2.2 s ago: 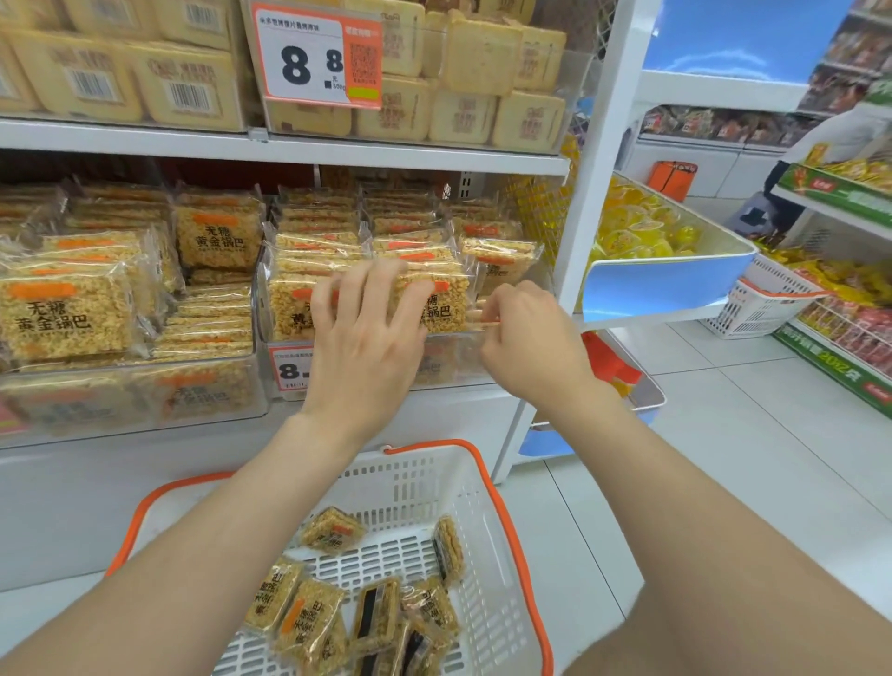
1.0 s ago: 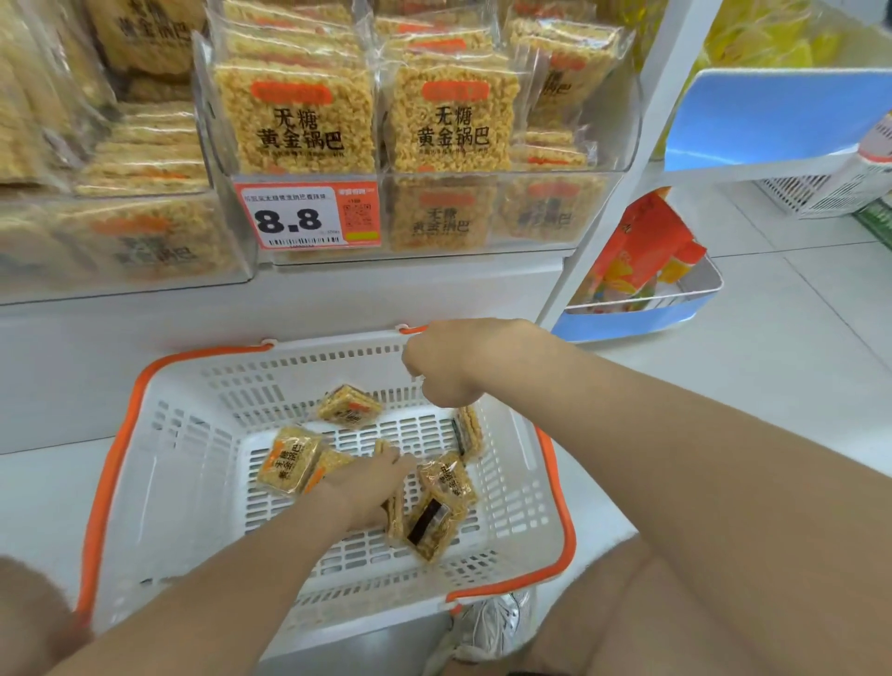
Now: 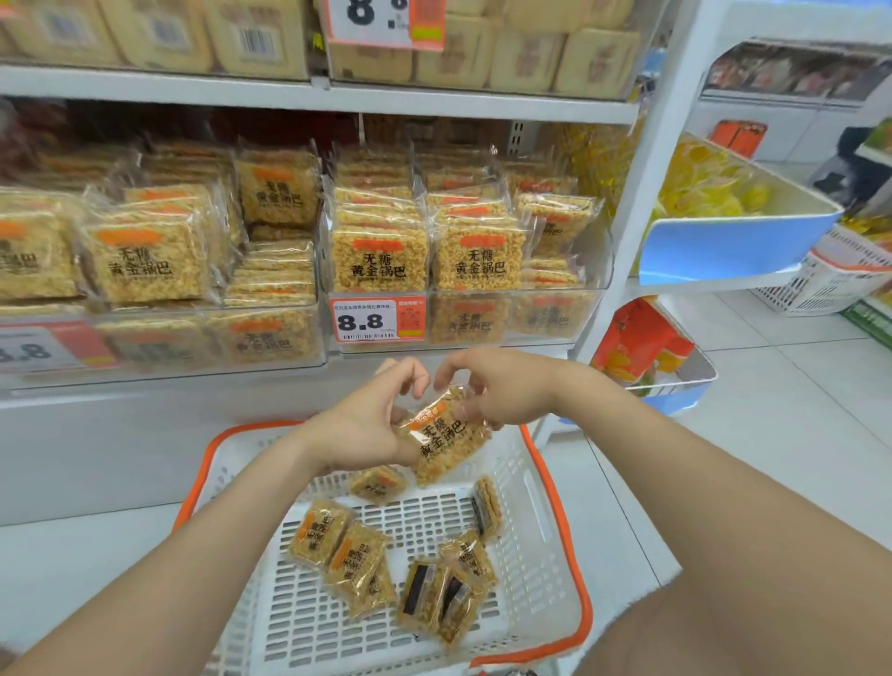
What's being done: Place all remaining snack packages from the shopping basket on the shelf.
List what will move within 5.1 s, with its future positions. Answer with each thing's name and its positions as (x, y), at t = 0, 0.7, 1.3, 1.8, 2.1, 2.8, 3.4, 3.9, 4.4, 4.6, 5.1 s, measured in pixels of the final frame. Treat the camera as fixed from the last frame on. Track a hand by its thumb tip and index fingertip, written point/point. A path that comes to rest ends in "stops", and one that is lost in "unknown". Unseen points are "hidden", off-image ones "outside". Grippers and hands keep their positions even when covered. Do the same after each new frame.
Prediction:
golden rice cracker packet: (445, 433) (282, 297) (229, 180) (247, 190) (243, 201) (249, 192) (277, 207) stops
golden rice cracker packet: (378, 484) (378, 484) (378, 484) (378, 484) (378, 484) (378, 484) (378, 484) (372, 485) (366, 486) (376, 494) (294, 503)
left hand: (413, 453)/(419, 402) (278, 240)/(285, 239) (234, 232)/(196, 184) (226, 223)/(199, 197) (240, 250)/(197, 187) (255, 250)/(192, 176) (197, 282)/(188, 278) (240, 462)/(229, 482) (255, 439)/(283, 443) (264, 436)/(293, 437) (199, 420)/(243, 412)
right hand: (452, 408)/(440, 384) (283, 265)/(321, 291) (235, 178)/(256, 149) (279, 195)/(262, 161) (273, 195)/(257, 177) (277, 206)/(264, 177) (283, 273)/(274, 283) (351, 477)/(345, 477) (398, 498)/(365, 465) (397, 491)/(377, 465) (267, 462)/(278, 448)

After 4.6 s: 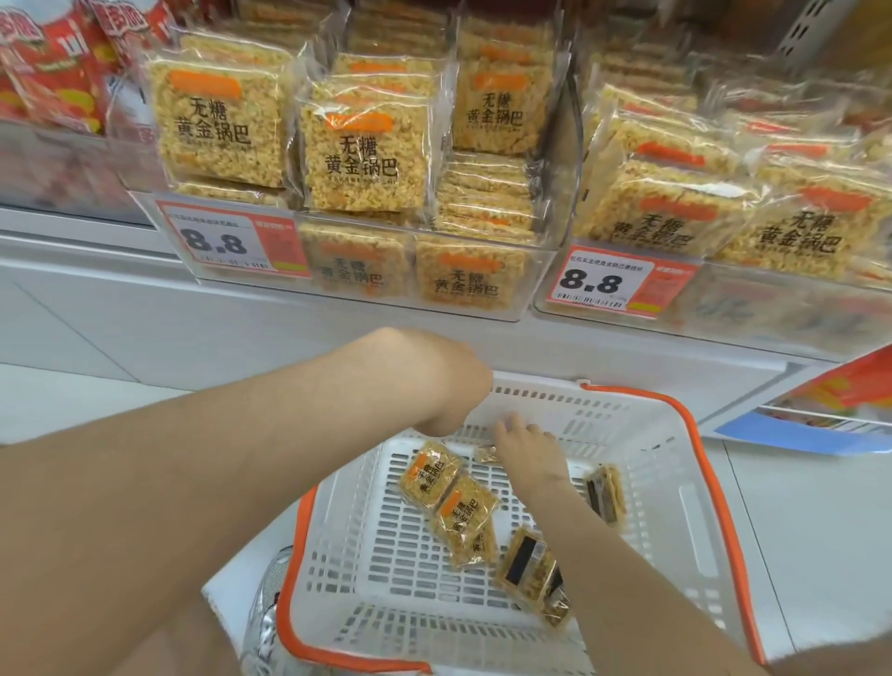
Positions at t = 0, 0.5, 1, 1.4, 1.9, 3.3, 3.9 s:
golden rice cracker packet: (491, 452) (433, 456) (463, 365) (626, 223) outside (854, 163) outside
left hand: (435, 387)/(456, 391) (383, 358)/(417, 355) (441, 360)/(474, 275) (679, 180)/(658, 66) (790, 222)/(876, 161) (769, 234)/(843, 147) (790, 224)/(844, 156)
right hand: (525, 461)/(506, 427) (430, 414)/(439, 399) (508, 237)/(464, 261) (702, 89)/(703, 156) outside (870, 213)/outside outside

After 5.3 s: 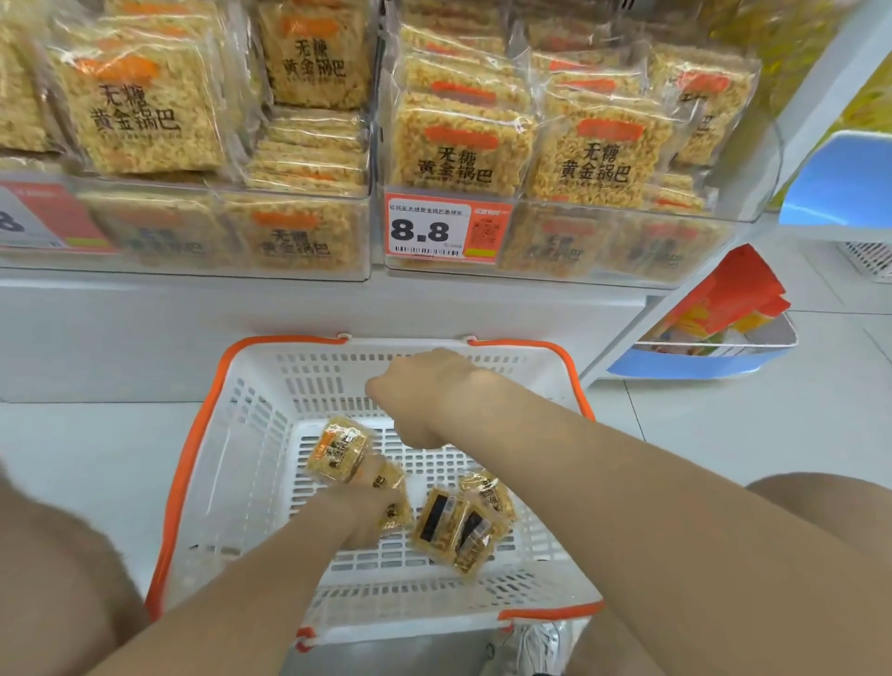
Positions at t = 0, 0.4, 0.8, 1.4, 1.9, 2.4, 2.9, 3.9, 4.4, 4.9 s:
golden rice cracker packet: (376, 481) (382, 434) (393, 380) (310, 205) (299, 38) (307, 51) (282, 42) (315, 51) stops
golden rice cracker packet: (339, 450) (339, 450) (339, 450) (339, 450) (339, 450) (339, 450) (339, 450) (339, 450) (297, 428) (223, 388)
left hand: (367, 528)/(399, 510) (393, 458)/(388, 449) (390, 428)/(392, 325) (299, 264)/(239, 86) (195, 103)/outside (218, 117)/outside (171, 90)/outside unknown
right hand: (417, 400)/(398, 404) (418, 382)/(412, 385) (432, 358)/(396, 331) (273, 162)/(299, 152) (320, 38)/(306, 6) outside (294, 27)/(273, 19) unknown

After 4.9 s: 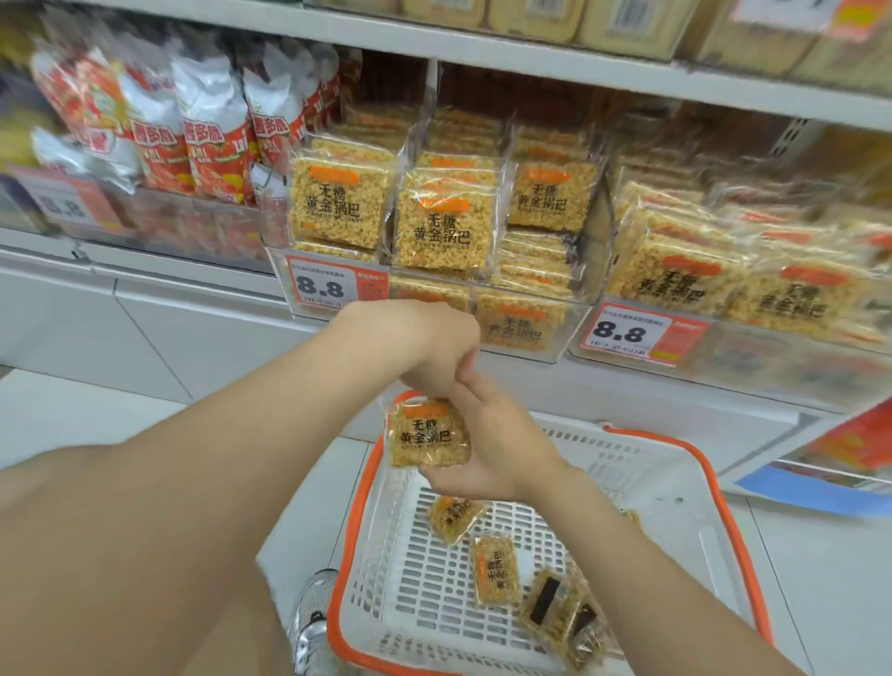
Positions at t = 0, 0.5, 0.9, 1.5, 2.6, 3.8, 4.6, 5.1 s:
golden rice cracker packet: (426, 433) (481, 367) (568, 209) (540, 202) (550, 209) stops
golden rice cracker packet: (495, 570) (495, 570) (495, 570) (495, 570) (495, 570) (502, 576) (503, 438) (515, 384)
left hand: (439, 383)/(449, 376) (465, 322)/(479, 321) (485, 200)/(493, 163) (465, 257)/(475, 191) (482, 432)/(488, 429) (495, 563)/(496, 545) (512, 456)/(499, 431) (475, 379)/(503, 364)
right hand: (425, 469)/(429, 396) (460, 381)/(493, 317) (578, 196)/(593, 175) (542, 188)/(543, 153) (526, 462)/(526, 467) (568, 538)/(558, 531) (536, 447)/(526, 434) (544, 379)/(554, 351)

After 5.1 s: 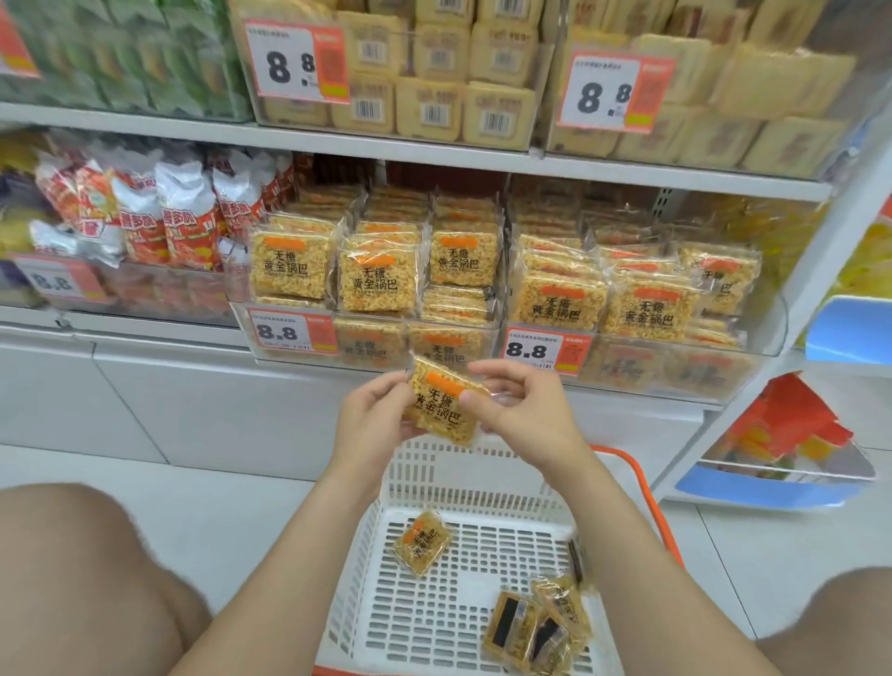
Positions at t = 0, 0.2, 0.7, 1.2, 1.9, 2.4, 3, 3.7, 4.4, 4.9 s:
golden rice cracker packet: (446, 401) (448, 357) (454, 263) (454, 265) (462, 265) (462, 265) (462, 265) (462, 265) hidden hidden
golden rice cracker packet: (422, 542) (422, 542) (422, 542) (422, 542) (422, 542) (430, 537) (438, 558) (450, 431) (467, 255) (456, 274)
left hand: (410, 398)/(432, 384) (409, 339)/(418, 321) (397, 347)/(395, 282) (399, 351)/(395, 287) (407, 471)/(424, 475) (421, 580)/(417, 532) (436, 596)/(422, 535) (423, 431)/(424, 414) (391, 335)/(398, 289) (399, 353)/(390, 282)
right hand: (461, 391)/(469, 368) (448, 344)/(444, 329) (457, 247)/(464, 231) (481, 256)/(464, 251) (463, 467)/(463, 466) (477, 525)/(466, 534) (490, 534)/(479, 540) (476, 435)/(477, 423) (474, 261)/(490, 232) (460, 263)/(455, 238)

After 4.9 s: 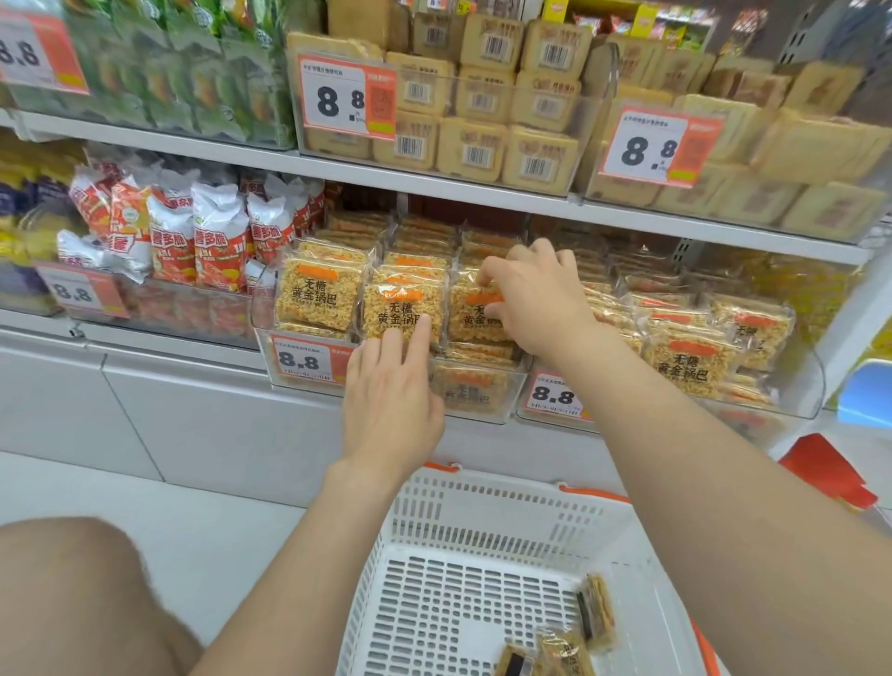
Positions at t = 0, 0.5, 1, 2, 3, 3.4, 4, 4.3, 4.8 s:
golden rice cracker packet: (514, 663) (514, 663) (514, 663) (508, 673) (480, 466) (495, 306) (475, 316) (476, 315) (494, 320)
left hand: (423, 390)/(419, 317) (432, 391)/(434, 338) (525, 613)/(529, 621) outside (438, 424)/(459, 404) (426, 355)/(430, 307) (441, 350)/(436, 298) (442, 350)/(427, 303) (461, 379)/(460, 360)
right hand: (490, 301)/(487, 276) (511, 343)/(503, 343) (592, 642)/(586, 644) (596, 660)/(589, 663) (506, 462)/(497, 435) (529, 324)/(522, 289) (503, 324)/(493, 288) (510, 316)/(469, 279) (525, 379)/(510, 378)

